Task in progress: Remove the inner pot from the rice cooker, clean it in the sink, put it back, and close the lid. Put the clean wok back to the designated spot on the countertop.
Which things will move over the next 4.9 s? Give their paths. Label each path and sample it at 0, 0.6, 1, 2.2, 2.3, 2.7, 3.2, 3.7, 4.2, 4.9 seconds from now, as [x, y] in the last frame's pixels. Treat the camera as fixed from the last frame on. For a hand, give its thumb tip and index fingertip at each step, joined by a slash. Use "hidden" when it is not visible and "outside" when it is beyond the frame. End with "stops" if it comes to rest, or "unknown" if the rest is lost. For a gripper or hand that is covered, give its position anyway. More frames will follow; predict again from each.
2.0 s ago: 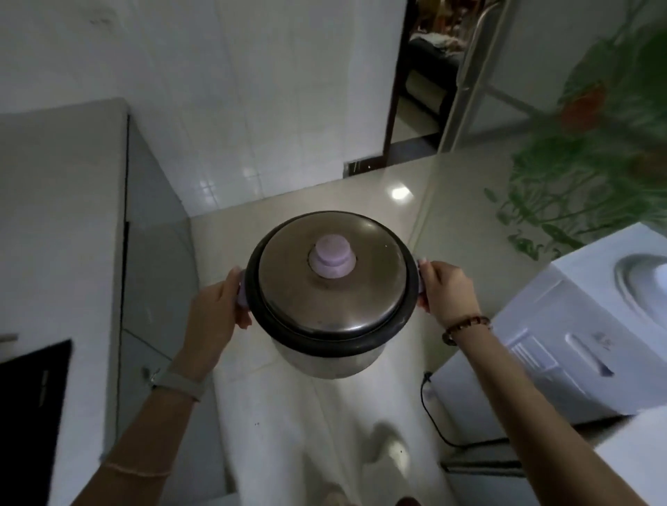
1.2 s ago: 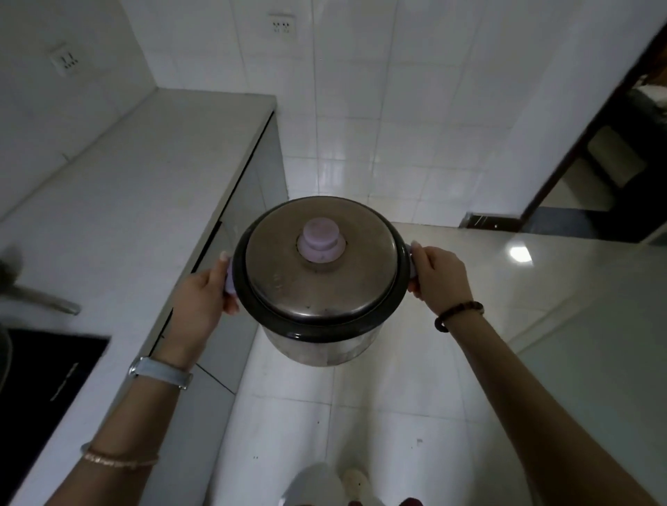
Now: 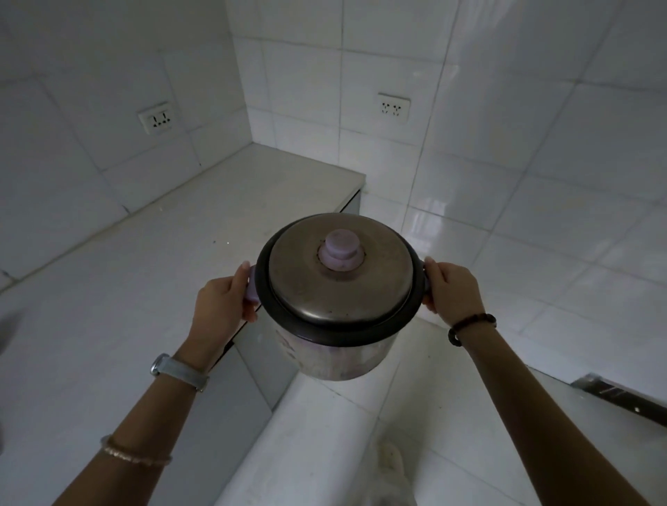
white and purple rice cooker with steel lid: [339, 294] [321, 238] [270, 227] [227, 171] [224, 172] [219, 177] [217, 182] [211, 182] stops
left hand: [241, 260]/[254, 307] [248, 216]/[269, 247] [193, 209]/[219, 236] [178, 153]/[199, 169] [176, 153]/[198, 169] [177, 162]/[195, 175] [175, 166]/[191, 179] [171, 167]/[169, 174] [178, 136]/[157, 127] [161, 209]/[126, 208]
right hand: [427, 254]/[425, 286] [384, 179]/[390, 199] [317, 161]/[325, 181] [248, 119]/[257, 131] [244, 121]/[253, 132] [235, 130]/[242, 141] [236, 135]/[241, 144] [235, 123]/[231, 121] [223, 105]/[213, 92] [187, 153]/[162, 142]

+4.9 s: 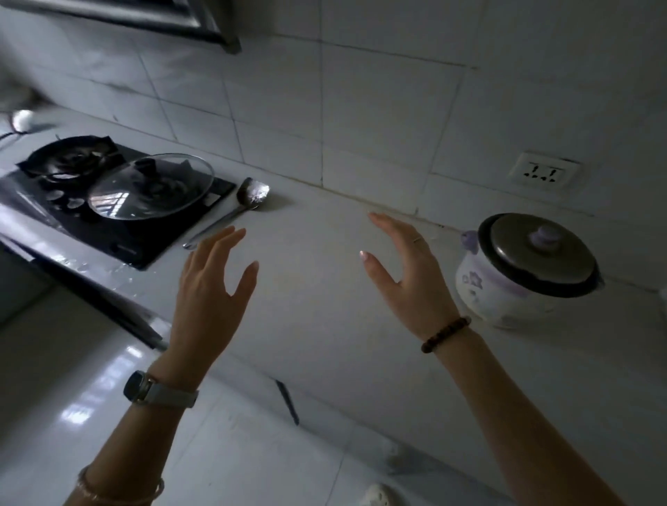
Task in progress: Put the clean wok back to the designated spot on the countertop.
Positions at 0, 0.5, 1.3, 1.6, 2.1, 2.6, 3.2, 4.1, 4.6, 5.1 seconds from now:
left hand: [257, 266]/[242, 235] outside outside outside outside outside outside outside outside outside
right hand: [366, 251]/[373, 215] [33, 340]/[37, 292] outside outside outside outside outside outside outside outside

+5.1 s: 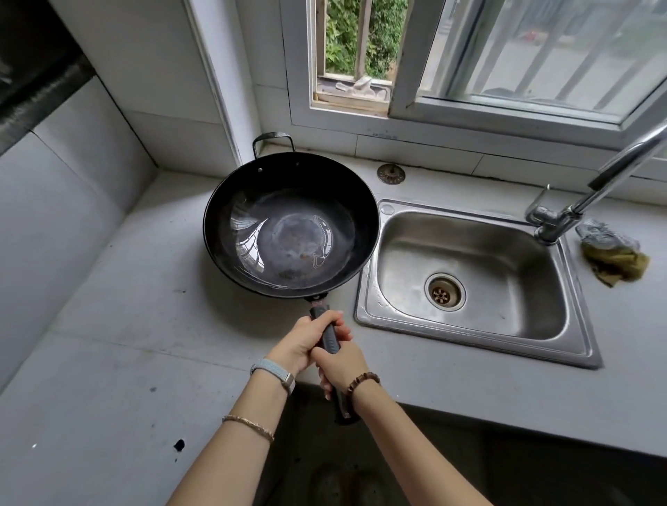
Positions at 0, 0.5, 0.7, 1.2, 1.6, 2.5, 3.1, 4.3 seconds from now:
black wok with long handle: [291, 224] [299, 220] [310, 214] [363, 293] [513, 442] outside hidden hidden
left hand: [343, 316]/[339, 325] [354, 335]/[352, 340] [372, 350]/[373, 361] outside outside unknown
right hand: [315, 356]/[318, 349] [325, 372]/[330, 368] [340, 395]/[346, 390] outside outside unknown

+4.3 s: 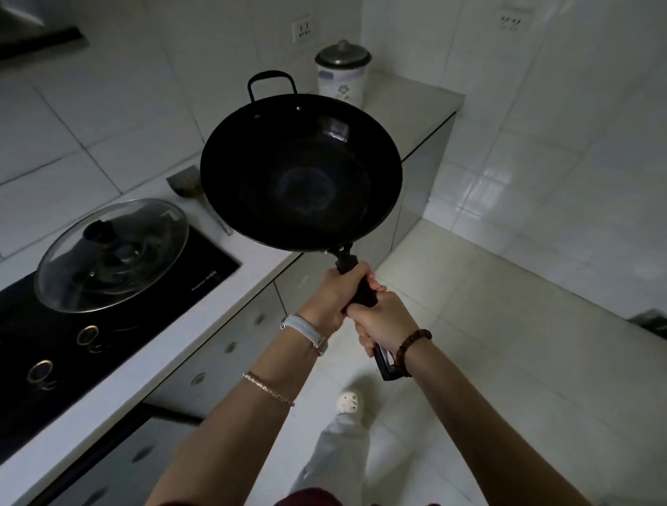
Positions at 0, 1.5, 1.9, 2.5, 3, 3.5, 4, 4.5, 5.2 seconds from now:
black wok with long handle: [301, 173] [304, 96] [291, 102] [273, 109] [272, 115] [272, 122] [271, 123] [272, 126] [273, 130]
left hand: [372, 275]/[371, 280] [355, 140]/[358, 138] [338, 140]/[340, 138] [320, 141]/[321, 139] [318, 147]/[320, 145] [318, 155]/[321, 159] [314, 157]/[313, 167] [333, 141]/[337, 145] [337, 114]/[336, 121]
right hand: [352, 314]/[354, 315] [353, 161]/[349, 165] [337, 156]/[335, 157] [318, 156]/[316, 158] [317, 161]/[316, 161] [316, 171]/[317, 173] [315, 169]/[319, 175] [339, 144]/[344, 142] [339, 119]/[337, 114]

